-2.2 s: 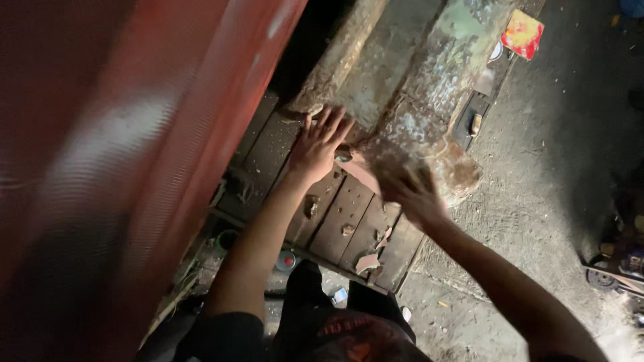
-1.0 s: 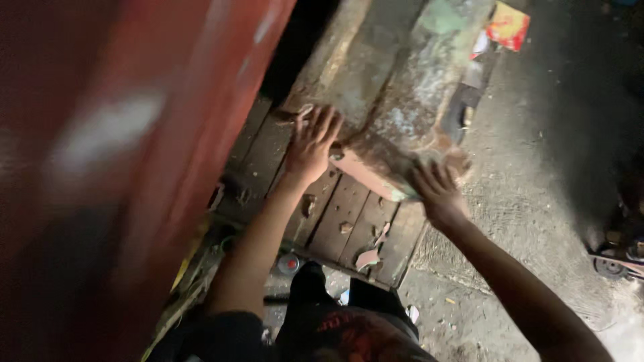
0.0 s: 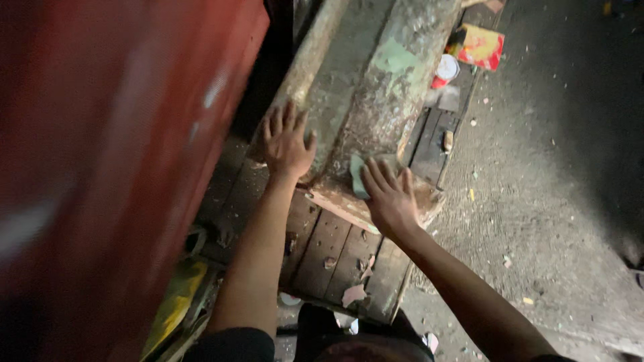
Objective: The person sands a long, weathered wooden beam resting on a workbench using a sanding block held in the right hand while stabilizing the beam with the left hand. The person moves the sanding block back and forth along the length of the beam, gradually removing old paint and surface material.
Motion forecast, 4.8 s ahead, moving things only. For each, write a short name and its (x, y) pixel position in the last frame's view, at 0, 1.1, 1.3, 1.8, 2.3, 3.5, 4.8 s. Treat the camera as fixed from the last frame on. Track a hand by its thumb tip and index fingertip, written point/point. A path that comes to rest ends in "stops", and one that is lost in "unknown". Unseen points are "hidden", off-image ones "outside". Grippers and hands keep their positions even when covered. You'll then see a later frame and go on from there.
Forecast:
pale green sandpaper sheet: (370, 175) (418, 169) (376, 146) (404, 143) (371, 126) (396, 139) (424, 127)
left hand: (312, 135)/(303, 110) (293, 98)/(286, 70) (288, 97)/(282, 69) (280, 97)/(275, 70) (282, 91)/(278, 64) (305, 81)/(300, 55) (328, 70)/(320, 36)
right hand: (361, 193)/(360, 161) (409, 186)/(415, 156) (370, 168)/(379, 135) (394, 154)/(413, 135) (367, 149)/(369, 115) (390, 157)/(394, 126) (423, 140)/(416, 112)

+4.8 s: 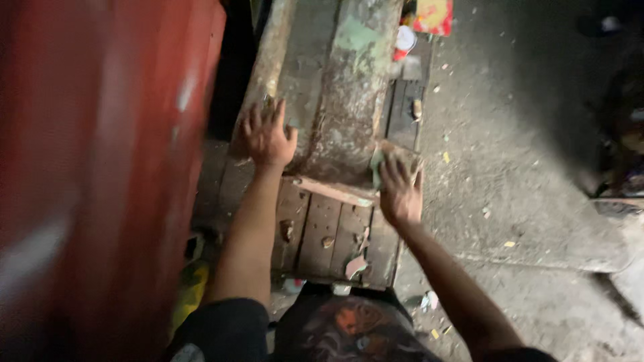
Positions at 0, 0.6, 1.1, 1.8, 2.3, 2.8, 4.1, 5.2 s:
pale green sandpaper sheet: (386, 169) (380, 140) (367, 138) (386, 147) (383, 136) (385, 125) (376, 88) (391, 73)
left hand: (292, 128)/(279, 99) (282, 118)/(273, 91) (276, 115)/(270, 89) (283, 107)/(277, 78) (287, 98)/(282, 73) (297, 92)/(290, 66) (310, 82)/(303, 57) (313, 74)/(307, 50)
right hand: (387, 181)/(378, 156) (379, 162)/(377, 132) (367, 161)/(360, 130) (392, 165)/(377, 139) (382, 158)/(374, 129) (393, 145)/(378, 117) (381, 108)/(370, 80) (386, 88)/(381, 64)

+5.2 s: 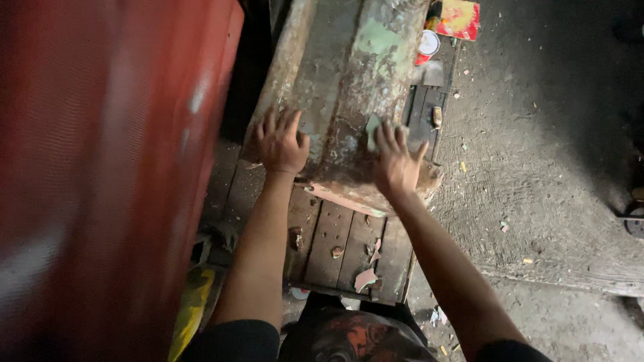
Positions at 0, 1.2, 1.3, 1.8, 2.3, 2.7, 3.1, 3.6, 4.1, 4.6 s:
pale green sandpaper sheet: (383, 134) (381, 119) (377, 145) (375, 147) (377, 143) (370, 132) (386, 164) (401, 171) (412, 186) (397, 181)
left hand: (302, 133)/(297, 109) (292, 143)/(289, 117) (293, 144)/(289, 119) (285, 151)/(285, 126) (291, 146)/(288, 121) (296, 134)/(291, 110) (305, 130)/(299, 106) (302, 124)/(298, 102) (300, 124)/(296, 100) (296, 123)/(293, 101)
right hand: (378, 149)/(374, 124) (376, 138)/(380, 110) (378, 162)/(379, 133) (376, 165)/(374, 135) (386, 156)/(374, 130) (374, 158)/(367, 125) (383, 181)/(383, 153) (405, 182)/(397, 165) (419, 197)/(408, 178) (405, 195)/(394, 174)

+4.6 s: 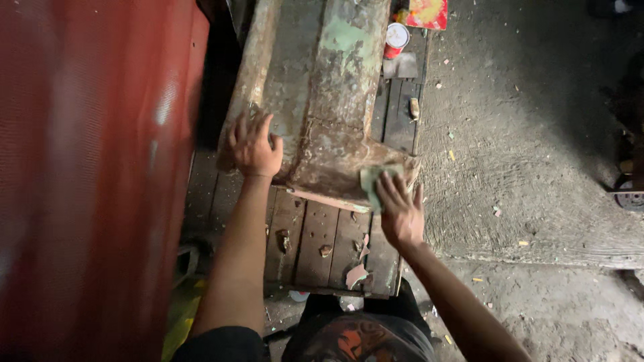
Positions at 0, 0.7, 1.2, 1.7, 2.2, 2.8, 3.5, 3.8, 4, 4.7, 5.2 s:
pale green sandpaper sheet: (379, 184) (367, 156) (468, 155) (438, 174) (379, 181) (498, 194) (361, 140) (383, 196) (349, 161) (349, 169) (359, 177)
left hand: (273, 134)/(268, 113) (265, 143)/(261, 119) (262, 159)/(260, 133) (267, 159)/(267, 132) (274, 159)/(273, 133) (279, 157)/(278, 132) (286, 155)/(281, 131) (292, 158)/(287, 134) (295, 156)/(292, 133) (292, 151)/(269, 132) (301, 162)/(281, 143)
right hand: (388, 197)/(375, 177) (367, 179)/(365, 151) (476, 167)/(477, 154) (434, 176)/(434, 160) (383, 188)/(370, 168) (499, 202)/(500, 179) (357, 166)/(352, 140) (379, 209)/(366, 188) (355, 186)/(341, 157) (348, 183)/(340, 158) (353, 187)/(337, 174)

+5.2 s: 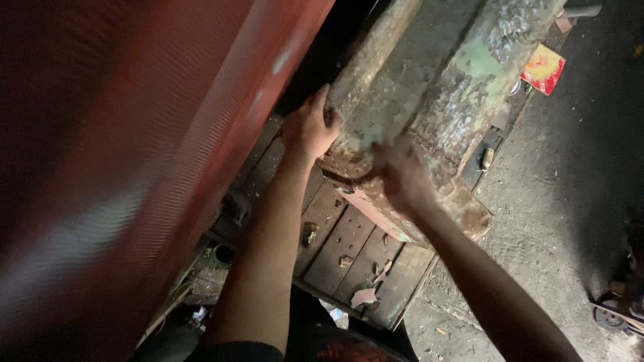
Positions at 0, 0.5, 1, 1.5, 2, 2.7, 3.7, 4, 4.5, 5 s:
pale green sandpaper sheet: (390, 157) (405, 204) (413, 184) (409, 189) (389, 210) (412, 160) (416, 136) (411, 144) (388, 195) (390, 208)
left hand: (335, 115)/(323, 85) (338, 118)/(328, 90) (325, 106)/(318, 80) (314, 99)/(285, 67) (353, 141)/(328, 118) (360, 189)/(344, 171) (373, 215)/(349, 214) (372, 227)/(349, 227) (371, 234)/(348, 240) (377, 237)/(353, 242)
right hand: (380, 164)/(369, 143) (405, 220)/(393, 196) (414, 204)/(414, 175) (401, 211)/(404, 184) (400, 221)/(385, 205) (424, 169)/(411, 157) (420, 156)/(410, 143) (412, 157)/(395, 152) (404, 202)/(383, 196) (405, 208)/(383, 206)

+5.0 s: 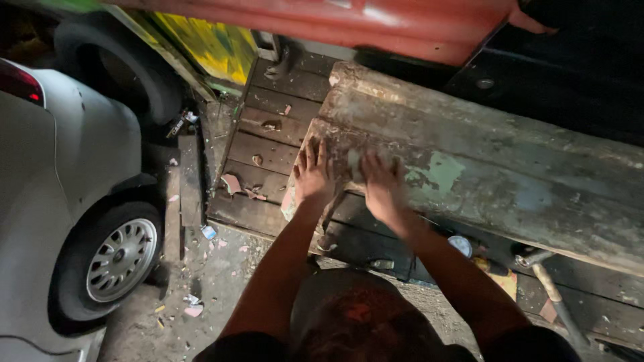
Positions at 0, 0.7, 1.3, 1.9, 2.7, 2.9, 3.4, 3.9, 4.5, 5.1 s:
pale green sandpaper sheet: (365, 166) (430, 167) (423, 178) (398, 193) (369, 191) (360, 167) (357, 160) (368, 167) (413, 198) (411, 228)
left hand: (332, 162)/(321, 139) (332, 157)/(320, 132) (321, 161)/(307, 136) (317, 169)/(303, 142) (317, 176)/(301, 149) (317, 176)/(301, 150) (316, 182)/(301, 158) (311, 186)/(297, 161) (312, 185)/(298, 159) (312, 190)/(300, 165)
right hand: (370, 183)/(364, 156) (419, 191)/(426, 167) (412, 203)/(423, 173) (398, 208)/(400, 196) (375, 212)/(374, 183) (359, 183)/(360, 153) (356, 170)/(352, 148) (364, 172)/(360, 151) (406, 214)/(411, 191) (402, 248)/(407, 220)

